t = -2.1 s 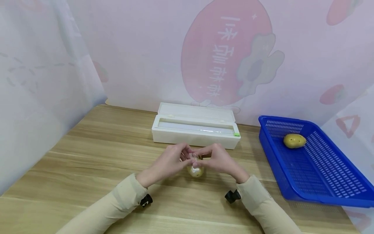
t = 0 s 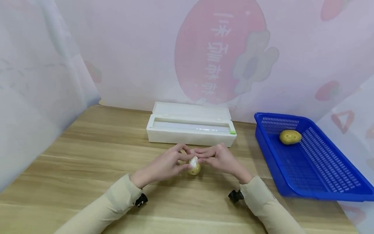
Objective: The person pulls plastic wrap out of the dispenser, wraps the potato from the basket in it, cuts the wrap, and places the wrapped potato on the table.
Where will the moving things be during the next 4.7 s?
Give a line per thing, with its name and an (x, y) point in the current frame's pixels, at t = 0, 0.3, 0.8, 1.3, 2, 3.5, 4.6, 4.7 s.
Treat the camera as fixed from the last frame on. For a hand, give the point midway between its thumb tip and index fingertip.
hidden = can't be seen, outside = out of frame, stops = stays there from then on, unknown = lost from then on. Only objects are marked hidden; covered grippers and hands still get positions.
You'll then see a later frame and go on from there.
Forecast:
plastic-wrapped potato: (193, 166) (193, 168) (193, 169) (192, 168) (188, 164) (185, 164) (192, 162) (192, 163)
left hand: (186, 161) (185, 163) (184, 159) (184, 159) (181, 156) (179, 162) (182, 154) (183, 156)
right hand: (189, 158) (188, 159) (187, 160) (186, 160) (186, 156) (182, 164) (188, 152) (186, 154)

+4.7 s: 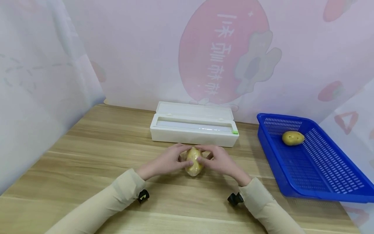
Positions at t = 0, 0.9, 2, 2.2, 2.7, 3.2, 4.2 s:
plastic-wrapped potato: (194, 162) (196, 160) (146, 144) (130, 140) (114, 136) (112, 135) (109, 135)
left hand: (186, 155) (188, 160) (142, 144) (126, 139) (109, 135) (105, 134) (153, 122)
right hand: (189, 153) (189, 158) (196, 148) (195, 150) (194, 153) (194, 153) (220, 125)

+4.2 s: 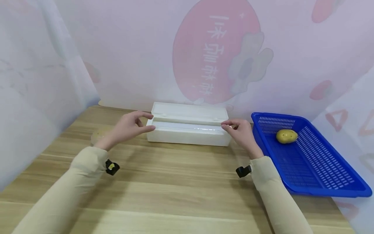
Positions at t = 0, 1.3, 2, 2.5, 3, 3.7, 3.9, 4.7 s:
left hand: (147, 123) (152, 125) (151, 125) (151, 127) (150, 127) (150, 125) (150, 124) (149, 114)

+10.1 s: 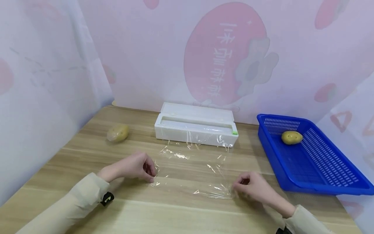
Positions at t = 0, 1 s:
right hand: (227, 186) (285, 121)

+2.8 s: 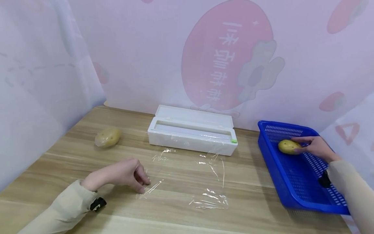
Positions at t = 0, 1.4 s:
yellow potato with dark spots: (290, 147) (299, 131)
right hand: (283, 144) (291, 129)

